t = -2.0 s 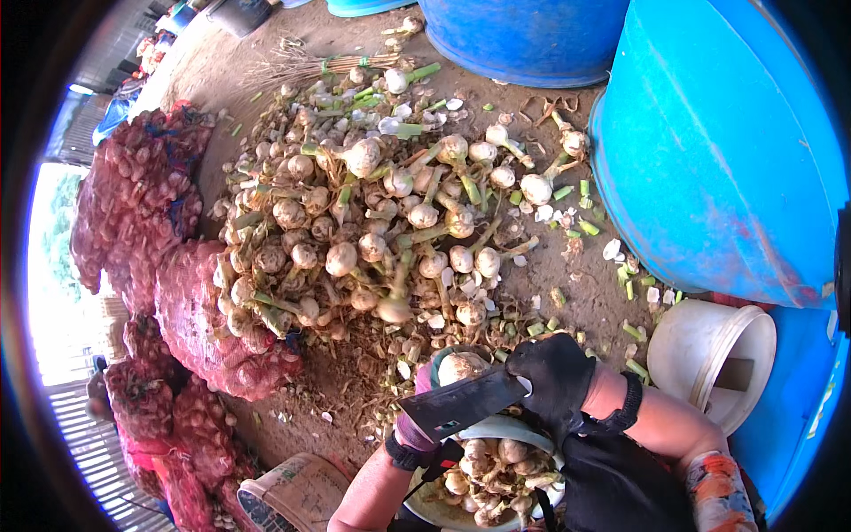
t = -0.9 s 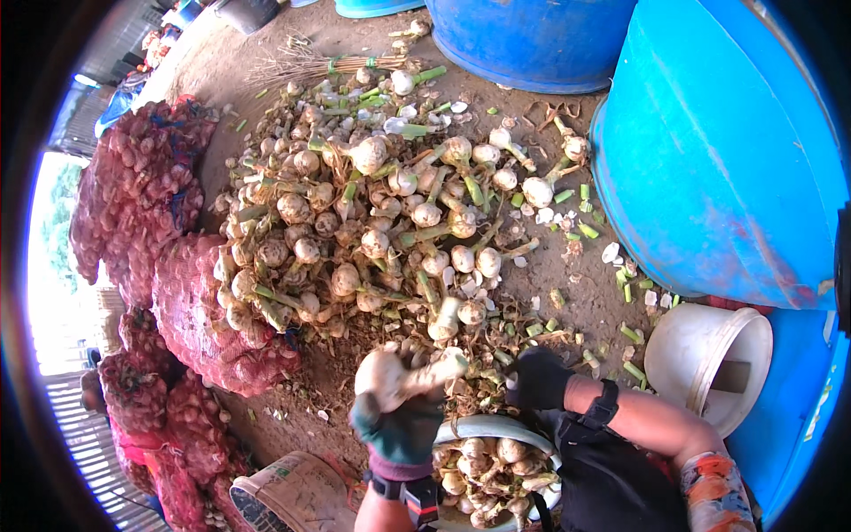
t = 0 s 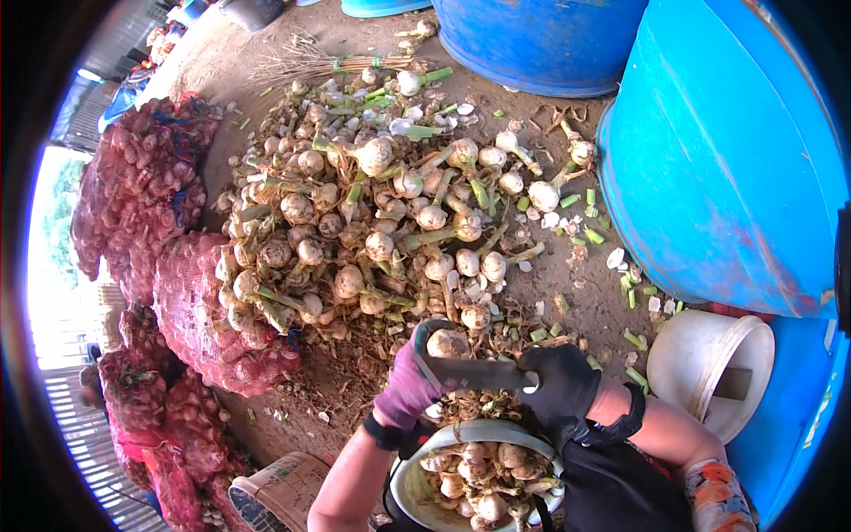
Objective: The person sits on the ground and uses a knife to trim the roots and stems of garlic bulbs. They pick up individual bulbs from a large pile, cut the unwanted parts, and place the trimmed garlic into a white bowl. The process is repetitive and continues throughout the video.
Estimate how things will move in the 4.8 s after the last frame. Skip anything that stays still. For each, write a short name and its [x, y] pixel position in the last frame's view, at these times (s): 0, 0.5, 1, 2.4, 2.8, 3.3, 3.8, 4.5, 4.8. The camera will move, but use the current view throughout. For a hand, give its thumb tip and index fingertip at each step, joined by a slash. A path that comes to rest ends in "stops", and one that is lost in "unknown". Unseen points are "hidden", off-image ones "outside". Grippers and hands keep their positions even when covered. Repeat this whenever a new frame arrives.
broad-bladed knife: [481, 375] [464, 419] [472, 419] [479, 324] [439, 387] [433, 432] [464, 424] [471, 414] [453, 388]
garlic bulb: [447, 346] [463, 387] [392, 353] hidden hidden hidden hidden hidden hidden
garlic bulb: [372, 302] [372, 302] [372, 302] [355, 295] [399, 355] [427, 402] [428, 400] [383, 371] [366, 359]
left hand: [470, 382]/[450, 327] [483, 425]/[481, 386] [356, 351]/[403, 319] [372, 300]/[339, 292] [403, 363]/[393, 334] [448, 430]/[448, 401] [457, 429]/[444, 391] [341, 380]/[402, 336] [332, 368]/[380, 333]
right hand: [519, 388]/[522, 377] [513, 406]/[513, 394] [514, 427]/[521, 417] [505, 378]/[508, 365] [491, 387]/[489, 377] [479, 415]/[484, 401] [508, 418]/[510, 405] [509, 419]/[520, 411] [487, 411]/[495, 403]

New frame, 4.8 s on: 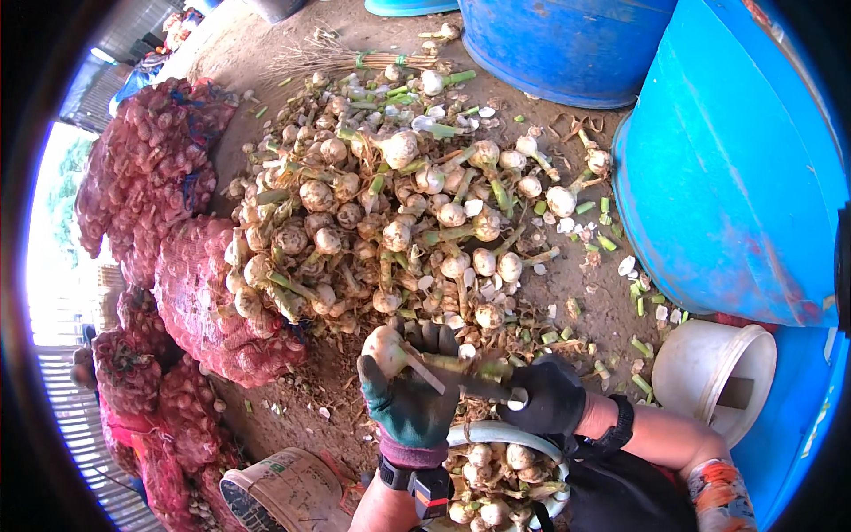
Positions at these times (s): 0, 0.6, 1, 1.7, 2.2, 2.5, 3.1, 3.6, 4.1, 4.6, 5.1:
broad-bladed knife: [468, 386] [464, 382] [486, 371] [505, 342] [465, 376] [451, 419] [457, 429] [491, 342] [525, 310] [516, 322] [543, 308]
garlic bulb: [384, 351] [406, 417] [398, 440] hidden hidden hidden hidden hidden hidden hidden hidden
garlic bulb: [386, 301] [386, 301] [386, 301] [385, 310] [446, 354] [451, 381] [462, 399] [417, 375] [452, 408] [471, 474] hidden
garlic bulb: [453, 265] [453, 265] [453, 265] [453, 265] [453, 265] [453, 265] [453, 265] [453, 265] [453, 265] [453, 265] [438, 304]
left hand: [350, 358]/[401, 325] [399, 427]/[413, 392] [425, 466]/[423, 397] [407, 324]/[403, 320] [458, 403]/[452, 363] [462, 395]/[452, 365] [468, 421]/[487, 401] [368, 387]/[435, 346] [457, 396]/[461, 392] [464, 374]/[461, 354] [455, 340]/[459, 314]
right hand: [502, 410]/[510, 402] [507, 418]/[510, 410] [527, 411]/[530, 401] [536, 390]/[537, 378] [515, 387]/[515, 379] [508, 415]/[511, 403] [511, 410]/[508, 400] [504, 414]/[514, 403] [526, 376]/[537, 363] [540, 381]/[543, 370] [554, 365]/[561, 361]

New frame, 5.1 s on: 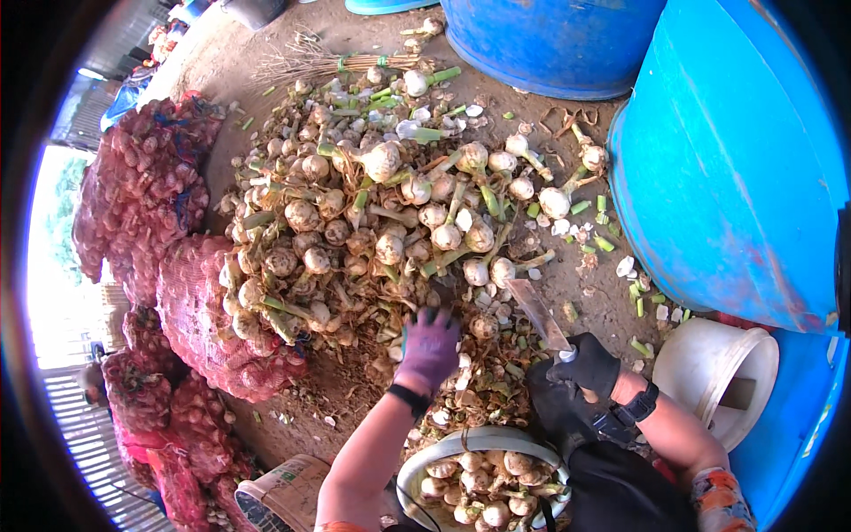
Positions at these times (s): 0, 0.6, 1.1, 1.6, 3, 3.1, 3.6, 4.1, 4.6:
broad-bladed knife: [539, 314] [513, 328] [467, 388] [447, 428] [510, 320] [517, 318] [507, 347] [466, 417] [514, 327]
garlic bulb: [432, 316] [422, 347] [427, 366] [453, 399] [490, 477] stops
garlic bulb: [483, 326] [483, 326] [483, 326] [483, 326] [483, 326] [483, 326] [469, 328] [474, 385] [423, 368]
left hand: [452, 348]/[455, 321] [433, 367]/[421, 327] [453, 383]/[420, 340] [466, 412]/[456, 377] [469, 425]/[463, 389] [480, 395]/[458, 365] [486, 348]/[466, 314] [475, 391]/[489, 368] [398, 382]/[450, 339]
right hand: [551, 372]/[558, 367] [536, 387]/[540, 377] [514, 402]/[516, 393] [505, 419]/[503, 411] [537, 378]/[541, 366] [537, 374]/[540, 361] [535, 372]/[538, 363] [523, 406]/[522, 396] [521, 393]/[535, 379]

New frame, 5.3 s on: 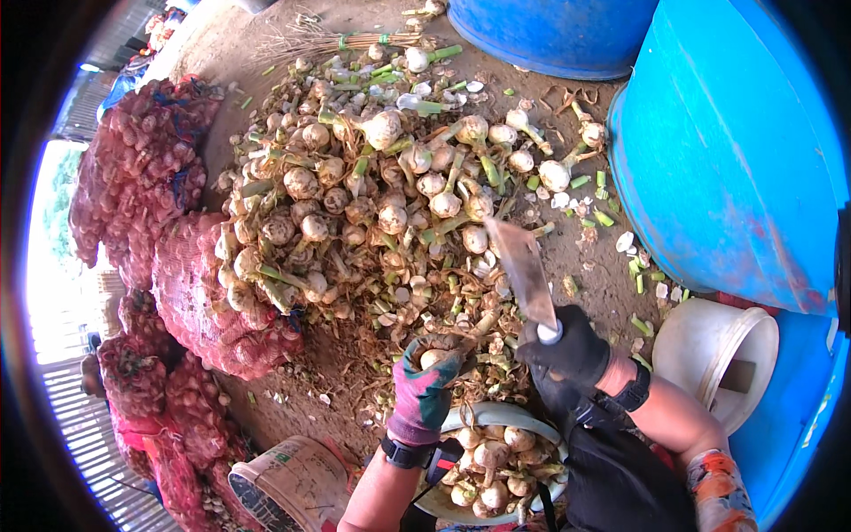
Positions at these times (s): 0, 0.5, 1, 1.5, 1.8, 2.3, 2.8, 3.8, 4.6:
broad-bladed knife: [524, 273] [497, 323] [504, 312] [466, 355] [450, 397] [462, 392] [456, 416] [519, 273] [520, 296]
garlic bulb: [436, 359] [491, 436] [491, 436] [491, 436] [491, 436] hidden hidden hidden hidden
garlic bulb: hidden hidden [386, 287] [452, 334] [451, 360] [465, 374] [469, 379] [450, 376] hidden
garlic bulb: [392, 219] [392, 219] [392, 219] [392, 219] [392, 219] [392, 219] [392, 219] [392, 219] [413, 226]
left hand: [446, 359]/[450, 342] [434, 324]/[414, 291] [409, 310]/[402, 295] [460, 380]/[451, 342] [457, 387]/[442, 347] [488, 408]/[487, 393] [478, 397]/[470, 368] [464, 367]/[467, 357] [427, 262]/[432, 226]
right hand: [518, 356]/[528, 346] [529, 376]/[541, 364] [533, 366]/[541, 350] [516, 371]/[521, 359] [511, 391]/[510, 382] [518, 374]/[523, 368] [513, 405]/[518, 396] [524, 353]/[537, 342] [543, 356]/[545, 340]

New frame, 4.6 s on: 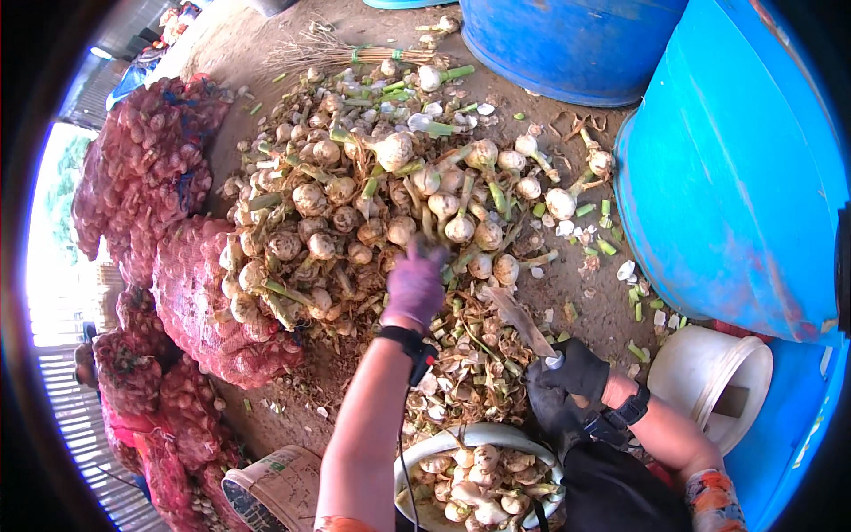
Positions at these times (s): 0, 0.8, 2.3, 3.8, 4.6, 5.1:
broad-bladed knife: [521, 322] [485, 366] [491, 384] [510, 343] [523, 334] [468, 392]
garlic bulb: [420, 250] [448, 362] [495, 430] hidden hidden hidden
garlic bulb: hidden hidden hidden hidden [439, 333] [432, 368]
left hand: [432, 285]/[439, 249] [465, 387]/[452, 340] [504, 464]/[514, 421] [452, 348]/[431, 301] [442, 349]/[446, 309] [450, 396]/[435, 343]
right hand: [541, 380]/[544, 364] [528, 397]/[532, 388] [538, 391]/[540, 385] [534, 396]/[543, 386] [542, 389]/[546, 380] [511, 401]/[517, 392]

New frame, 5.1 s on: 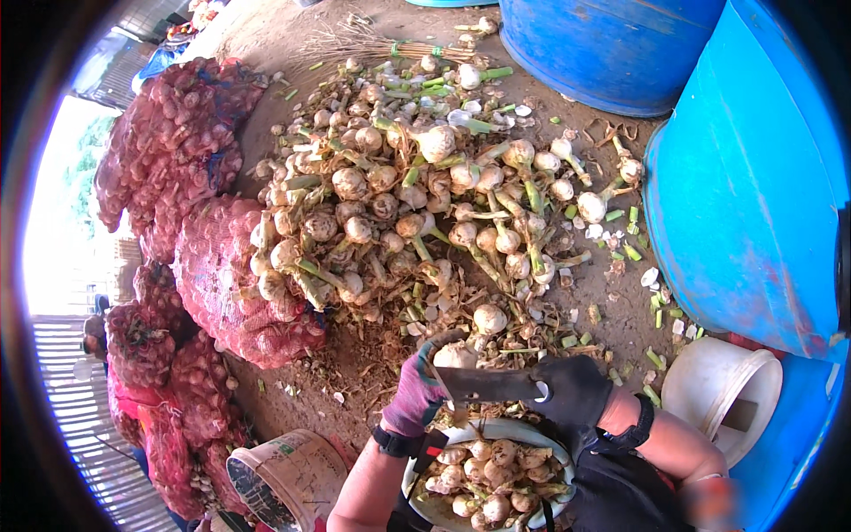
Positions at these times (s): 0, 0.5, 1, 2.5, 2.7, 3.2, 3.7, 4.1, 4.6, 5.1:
broad-bladed knife: [488, 386] [460, 415] [480, 423] [536, 326] [541, 326] [486, 377] [488, 394] [534, 328] [514, 345] hidden
garlic bulb: [455, 359] [469, 381] [477, 402] hidden hidden hidden hidden hidden hidden hidden
garlic bulb: [489, 319] [489, 319] [489, 319] [489, 319] [488, 317] [496, 346] [493, 370] [476, 369] [455, 357] [422, 371]
left hand: [472, 388]/[458, 335] [468, 394]/[471, 363] [483, 431]/[501, 401] [498, 359]/[468, 322] [499, 334]/[472, 304] [516, 373]/[495, 318] [509, 400]/[503, 358] [472, 397]/[482, 341] [421, 353]/[459, 334] [379, 366]/[425, 331]
right hand: [530, 397]/[536, 387] [516, 408]/[516, 399] [522, 407]/[529, 396] [547, 384]/[555, 372] [555, 383]/[561, 375] [542, 382]/[540, 372] [536, 390]/[534, 382] [561, 364]/[564, 356] [527, 378]/[535, 371] [543, 379]/[552, 369]

